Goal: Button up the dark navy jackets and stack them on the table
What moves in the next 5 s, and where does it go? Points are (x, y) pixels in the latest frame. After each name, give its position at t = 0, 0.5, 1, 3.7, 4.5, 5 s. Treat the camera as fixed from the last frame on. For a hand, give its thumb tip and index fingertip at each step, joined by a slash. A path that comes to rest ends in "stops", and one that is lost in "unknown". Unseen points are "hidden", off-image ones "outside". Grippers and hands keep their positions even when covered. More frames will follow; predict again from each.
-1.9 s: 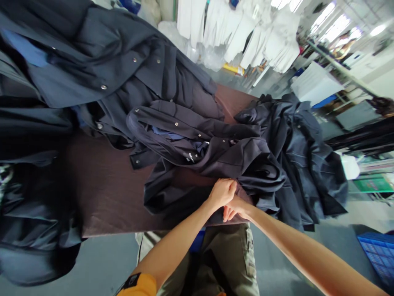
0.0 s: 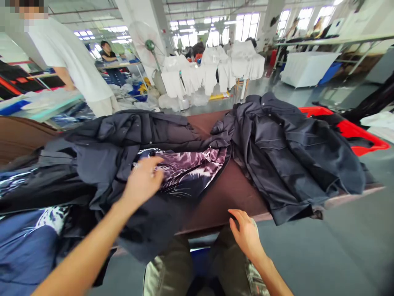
dark navy jacket with patterned lining: (157, 185) (141, 188) hidden (120, 219) (136, 223) (135, 228)
left hand: (173, 174)/(174, 165) (142, 171)/(146, 168) unknown
right hand: (234, 218)/(229, 211) (240, 217)/(234, 214) (242, 200)/(238, 197) (242, 203)/(239, 199) (246, 202)/(241, 202) (250, 207)/(247, 199)

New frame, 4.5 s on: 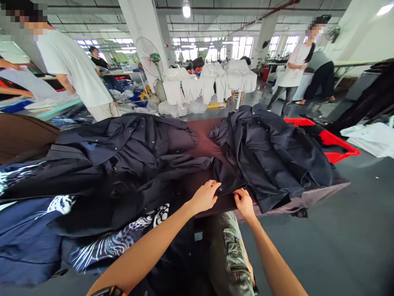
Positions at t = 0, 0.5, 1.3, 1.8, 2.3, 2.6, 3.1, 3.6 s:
dark navy jacket with patterned lining: (139, 210) (140, 209) (137, 217) (144, 211) (147, 207) (148, 207) (147, 208) (143, 209)
left hand: (215, 197)/(221, 186) (222, 191)/(217, 196) (223, 204)/(224, 207) (217, 184)/(218, 186) (223, 196)/(227, 195) (222, 198)/(227, 195) (218, 206)/(227, 197) (222, 189)/(218, 186)
right hand: (237, 194)/(232, 194) (238, 193)/(236, 187) (225, 211)/(228, 218) (226, 201)/(236, 215) (228, 191)/(230, 203) (226, 191)/(226, 202) (221, 191)/(218, 196) (215, 202)/(220, 211)

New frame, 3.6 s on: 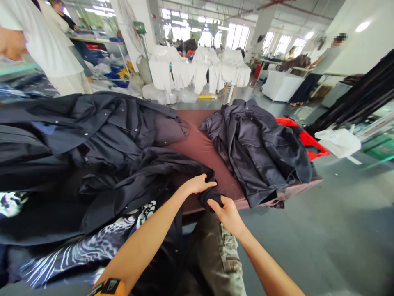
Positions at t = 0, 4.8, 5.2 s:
dark navy jacket with patterned lining: (123, 210) (137, 203) (140, 197)
left hand: (214, 185)/(209, 182) (221, 174)/(226, 176) (217, 171)/(223, 173)
right hand: (209, 201)/(213, 209) (215, 185)/(212, 192) (210, 185)/(212, 192)

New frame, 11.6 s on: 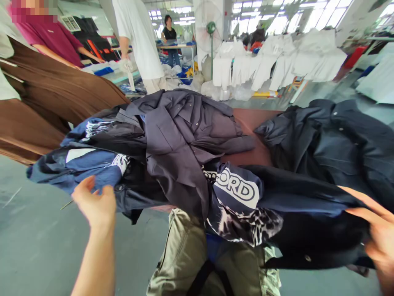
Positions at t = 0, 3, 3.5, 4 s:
dark navy jacket with patterned lining: (237, 197) (224, 174) (221, 182) (231, 235)
right hand: (338, 206)/(336, 188) (235, 170)/(236, 173) (314, 79)/(316, 91) unknown

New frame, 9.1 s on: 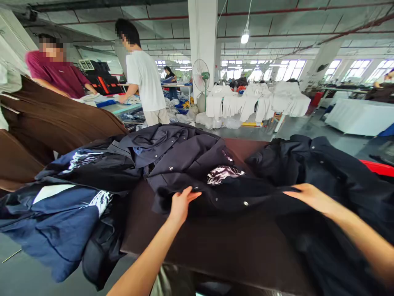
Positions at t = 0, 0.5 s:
dark navy jacket with patterned lining: (212, 185) (204, 214)
left hand: (191, 187)/(191, 191) (142, 244)/(144, 244)

